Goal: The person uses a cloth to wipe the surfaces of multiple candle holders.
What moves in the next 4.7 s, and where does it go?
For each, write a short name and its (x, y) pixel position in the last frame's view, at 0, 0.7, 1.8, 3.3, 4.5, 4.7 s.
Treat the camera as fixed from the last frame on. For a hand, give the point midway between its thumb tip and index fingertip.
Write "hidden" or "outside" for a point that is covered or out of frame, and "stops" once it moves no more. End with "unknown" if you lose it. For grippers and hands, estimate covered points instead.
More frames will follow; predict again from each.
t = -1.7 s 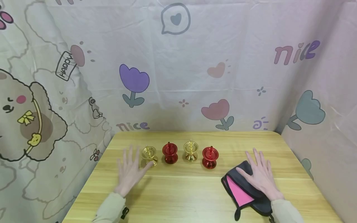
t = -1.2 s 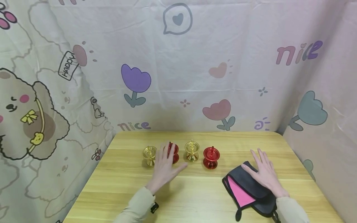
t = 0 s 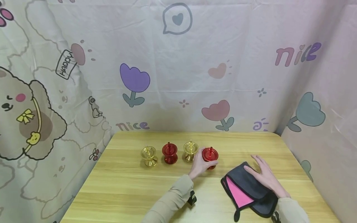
red metal candle holder: (210, 157) (203, 164) (200, 156) (198, 163) (197, 164) (197, 166)
gray and pink cleaning cloth: (248, 190) (248, 190) (216, 166) (213, 168) stops
left hand: (209, 156) (203, 161) (201, 153) (197, 167) stops
right hand: (247, 163) (246, 171) (220, 151) (205, 157) stops

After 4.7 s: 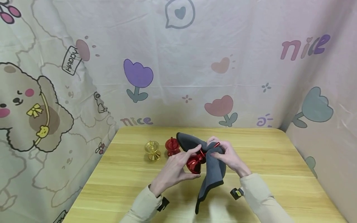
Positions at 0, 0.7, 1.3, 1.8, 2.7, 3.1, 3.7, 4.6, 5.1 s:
red metal candle holder: (198, 160) (197, 158) (195, 158) (197, 156) (200, 155) (197, 152) stops
gray and pink cleaning cloth: (211, 163) (210, 162) (210, 162) (208, 159) (210, 159) (207, 156) stops
left hand: (197, 163) (197, 162) (192, 160) (195, 158) (194, 156) (195, 155) (195, 155) (193, 152) (195, 154)
right hand: (205, 153) (204, 152) (207, 156) (205, 154) (206, 149) (205, 148) stops

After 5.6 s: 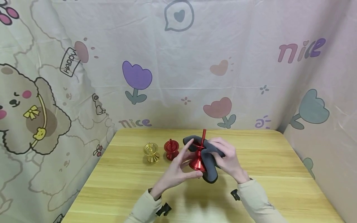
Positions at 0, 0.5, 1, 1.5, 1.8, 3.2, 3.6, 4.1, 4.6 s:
red metal candle holder: (199, 155) (201, 154) (199, 153) (199, 152) (199, 154) (197, 150) stops
gray and pink cleaning cloth: (209, 158) (211, 159) (209, 157) (209, 155) (209, 157) (207, 164) (207, 167) (205, 162) (208, 165)

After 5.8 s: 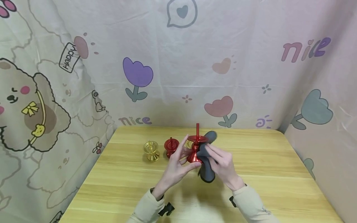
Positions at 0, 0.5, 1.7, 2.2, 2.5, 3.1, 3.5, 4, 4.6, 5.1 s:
gray and pink cleaning cloth: (206, 158) (208, 165) (204, 162) (205, 160) (207, 164) (206, 164) (204, 161) (207, 164) (206, 167) (201, 162)

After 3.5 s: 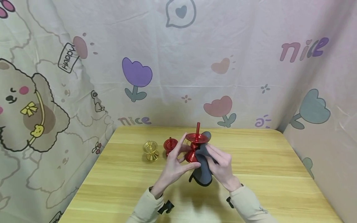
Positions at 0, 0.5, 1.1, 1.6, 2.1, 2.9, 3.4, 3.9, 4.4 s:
right hand: (202, 150) (202, 150) (201, 150) (199, 157) (202, 155) (202, 154) (201, 157) (203, 153) (200, 156)

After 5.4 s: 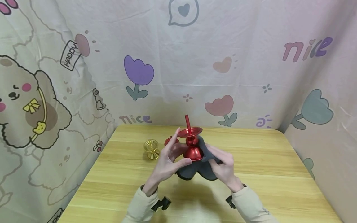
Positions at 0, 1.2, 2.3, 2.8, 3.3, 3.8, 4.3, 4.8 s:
gray and pink cleaning cloth: (201, 162) (201, 152) (202, 155) (201, 153) (202, 156) (202, 162) (202, 155) (202, 154)

